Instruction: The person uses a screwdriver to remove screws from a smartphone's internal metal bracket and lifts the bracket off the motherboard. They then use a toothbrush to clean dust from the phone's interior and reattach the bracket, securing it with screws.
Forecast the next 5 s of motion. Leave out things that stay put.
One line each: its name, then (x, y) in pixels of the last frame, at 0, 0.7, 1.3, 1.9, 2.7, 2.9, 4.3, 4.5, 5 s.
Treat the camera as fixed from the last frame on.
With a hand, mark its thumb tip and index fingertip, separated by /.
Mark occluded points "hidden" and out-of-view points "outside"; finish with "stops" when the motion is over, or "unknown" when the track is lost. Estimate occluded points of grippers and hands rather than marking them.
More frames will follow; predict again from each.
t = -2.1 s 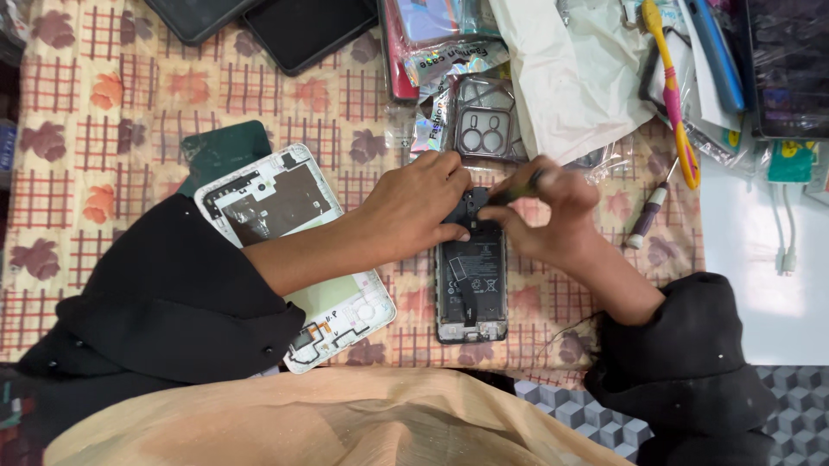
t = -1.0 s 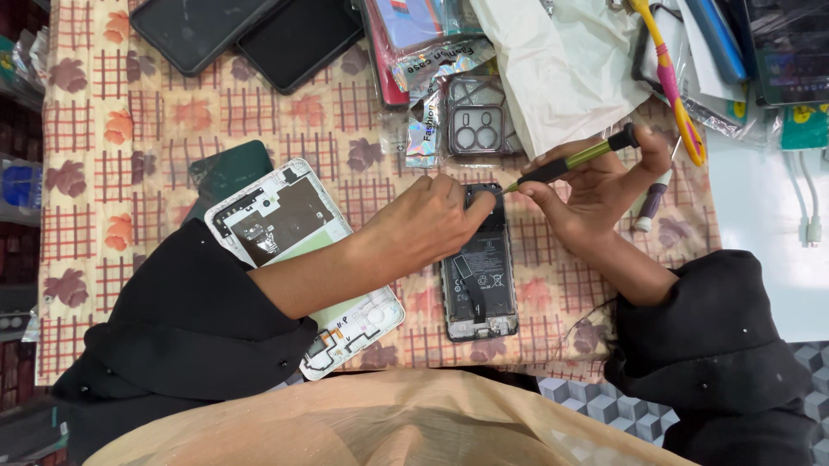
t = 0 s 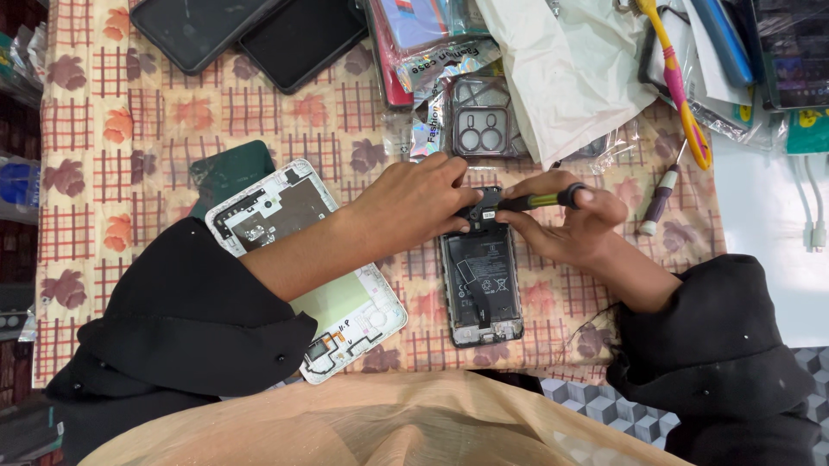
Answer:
green and black screwdriver: (536, 201) (523, 194) (515, 177) (519, 175) (537, 164) (558, 150) (551, 146) (549, 147) (556, 141)
black motherboard cover bracket: (482, 210) (482, 210) (482, 210) (482, 210) (482, 210) (495, 199) (486, 203) stops
left hand: (460, 233)/(470, 201) (460, 238)/(473, 196) (456, 231)/(473, 191) (432, 220)/(465, 184) (455, 214)/(468, 177) (456, 212)/(466, 179) (465, 210)/(464, 189) (473, 210)/(468, 189) (471, 210)/(473, 189)
right hand: (500, 211)/(569, 192) (506, 217)/(554, 187) (502, 193)/(532, 159) (519, 189)/(550, 168) (510, 188)/(583, 141) (524, 163)/(615, 108) (537, 153)/(607, 102) (536, 156)/(605, 104) (535, 154)/(615, 100)

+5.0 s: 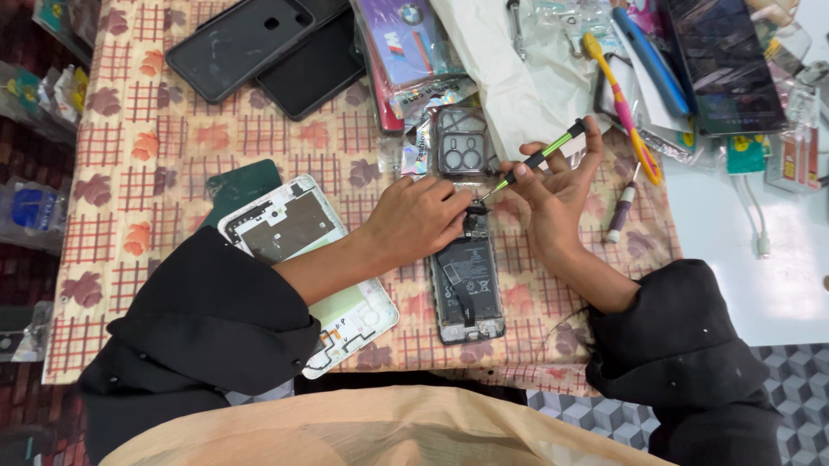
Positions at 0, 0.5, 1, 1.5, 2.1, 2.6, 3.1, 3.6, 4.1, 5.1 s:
green and black screwdriver: (535, 159) (555, 166) (581, 240) (516, 234) (510, 245) (538, 232) (504, 248) (501, 222) (488, 215) (565, 174)
black motherboard cover bracket: (474, 211) (365, 168) (350, 175) stops
phone motherboard: hidden (458, 212) (458, 212) (458, 212) (458, 212) (458, 212) (458, 212) (458, 212) (451, 211) (536, 200)
left hand: (460, 221)/(462, 201) (362, 190)/(366, 151) (414, 250)/(426, 213) (410, 250)/(435, 216) (410, 248)/(437, 215) (410, 248)/(437, 215) (407, 251)/(437, 216) (411, 250)/(436, 212) (412, 248)/(431, 198) (415, 252)/(444, 220)
right hand: (517, 171)/(585, 124) (518, 187)/(565, 131) (557, 252)/(555, 250) (503, 274)/(501, 240) (499, 265)/(493, 256) (516, 237)/(516, 243) (479, 271)/(488, 247) (483, 257)/(478, 223) (470, 234)/(466, 208) (540, 204)/(546, 168)

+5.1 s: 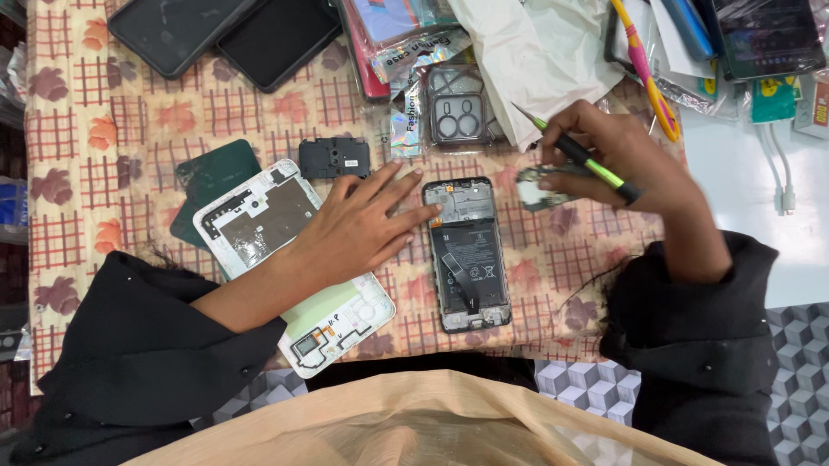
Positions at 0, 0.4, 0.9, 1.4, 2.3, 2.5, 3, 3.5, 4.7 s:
green and black screwdriver: (578, 154) (607, 137) (548, 163) stops
phone motherboard: (544, 188) (545, 157) stops
yellow and pink toothbrush: (639, 57) (639, 57) (639, 57) (635, 44) (514, 188) (514, 182) (518, 176) (531, 173) (559, 163)
left hand: (409, 240)/(439, 204) (411, 240)/(437, 219) (413, 262)/(431, 242) (425, 278)/(449, 238) (434, 300)/(448, 263) (432, 299)/(447, 264) (431, 303)/(446, 268) (429, 300)/(446, 265) (422, 280)/(447, 262)
right hand: (545, 182)/(552, 140) (580, 154)/(579, 129) (630, 116)/(661, 109) (653, 78)/(661, 71) (552, 187)/(534, 186) (558, 191)/(536, 193) (560, 189)/(546, 194) (572, 182)/(556, 179) (605, 167)/(586, 165)

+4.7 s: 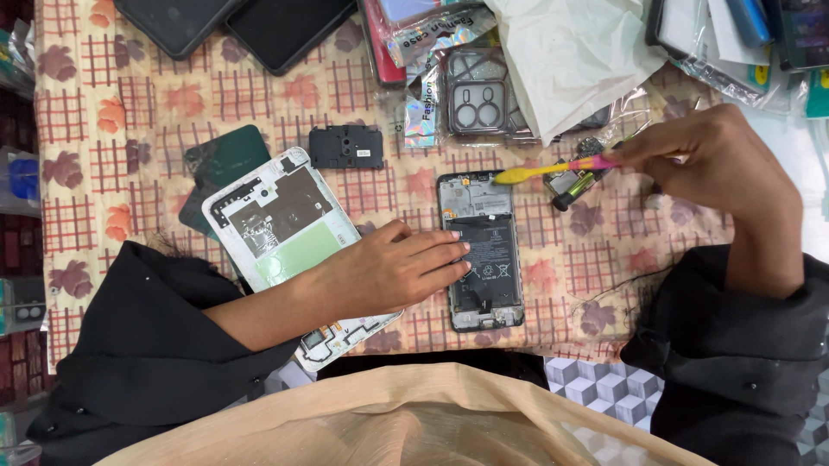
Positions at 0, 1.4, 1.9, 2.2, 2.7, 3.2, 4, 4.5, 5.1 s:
green and black screwdriver: (591, 176) (591, 176) (591, 176) (591, 176) (591, 176) (591, 176) (588, 174) (581, 157) (501, 222)
phone motherboard: (571, 168) (571, 168) (571, 168) (571, 168) (571, 168) (571, 168) (571, 173) (557, 154) (466, 207)
yellow and pink toothbrush: (588, 163) (581, 163) (535, 179) (535, 200) (529, 205) (572, 183) (672, 134) stops
left hand: (434, 281)/(461, 264) (438, 305)/(456, 264) (441, 303)/(454, 266) (439, 294)/(435, 272) (432, 278)/(435, 270) (461, 332)/(455, 287) (453, 350)/(484, 311) (452, 349)/(476, 309) (447, 335)/(464, 318)
right hand: (640, 165)/(618, 162) (619, 169)/(600, 162) (583, 182)/(570, 191) (586, 186)/(570, 199) (586, 203)/(563, 208) (628, 185)/(606, 185) (598, 201)/(566, 160) (588, 162)/(576, 156) (499, 193)/(496, 191)

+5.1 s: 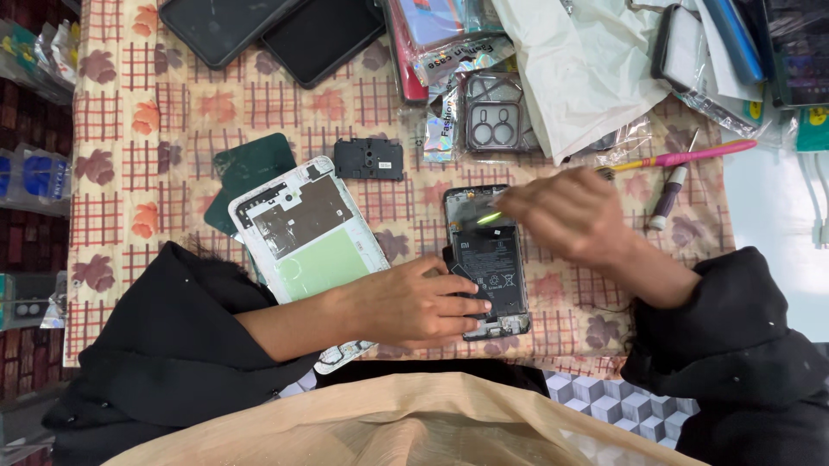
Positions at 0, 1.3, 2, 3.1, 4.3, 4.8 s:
green and black screwdriver: (531, 212) (590, 242) (546, 219) (510, 236) (509, 240) (522, 240)
phone motherboard: (487, 207) (476, 211) (473, 210) (466, 208) stops
left hand: (452, 339)/(469, 323) (438, 276)/(448, 225) (443, 258)/(442, 225) (448, 294)/(464, 224) (452, 295)/(459, 230) (440, 252)/(446, 236)
right hand: (507, 203)/(505, 201) (530, 252)/(534, 221) (500, 234)/(510, 205) (490, 228)/(496, 217) (499, 232)/(496, 226) (510, 239)/(514, 226)

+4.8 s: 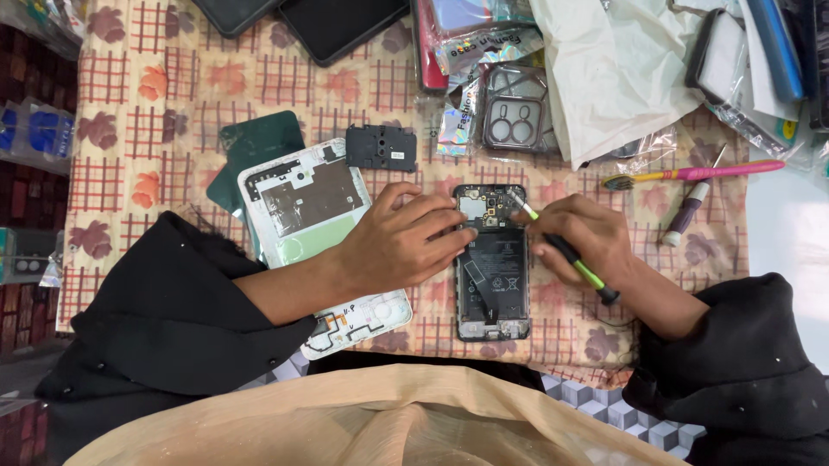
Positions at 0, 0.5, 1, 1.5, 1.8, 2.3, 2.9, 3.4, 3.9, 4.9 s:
green and black screwdriver: (565, 250) (559, 263) (535, 278) (533, 309) (515, 365) (503, 324) (503, 312) (529, 298) (584, 233) (619, 202)
black motherboard cover bracket: (381, 148) (381, 148) (381, 148) (381, 148) (381, 148) (381, 148) (381, 148) (381, 148) (400, 146) (495, 221)
white tablet housing with green patch: (324, 247) (325, 250) (333, 240) (336, 241) (336, 241) (336, 241) (342, 238) (328, 252) stops
left hand: (456, 250)/(464, 235) (455, 251)/(460, 232) (461, 233)/(457, 222) (439, 235)/(443, 226) (437, 240)/(461, 228) (455, 245)/(455, 229) (437, 234)/(457, 223) (423, 248)/(455, 229) (395, 179)/(385, 105) (479, 247)/(487, 202)
right hand: (528, 244)/(534, 231) (522, 260)/(527, 242) (504, 283)/(504, 268) (499, 319)/(495, 307) (491, 365)/(486, 360) (480, 325)/(470, 313) (484, 308)/(468, 295) (498, 286)/(497, 279) (556, 213)/(563, 197) (578, 209)/(560, 199)

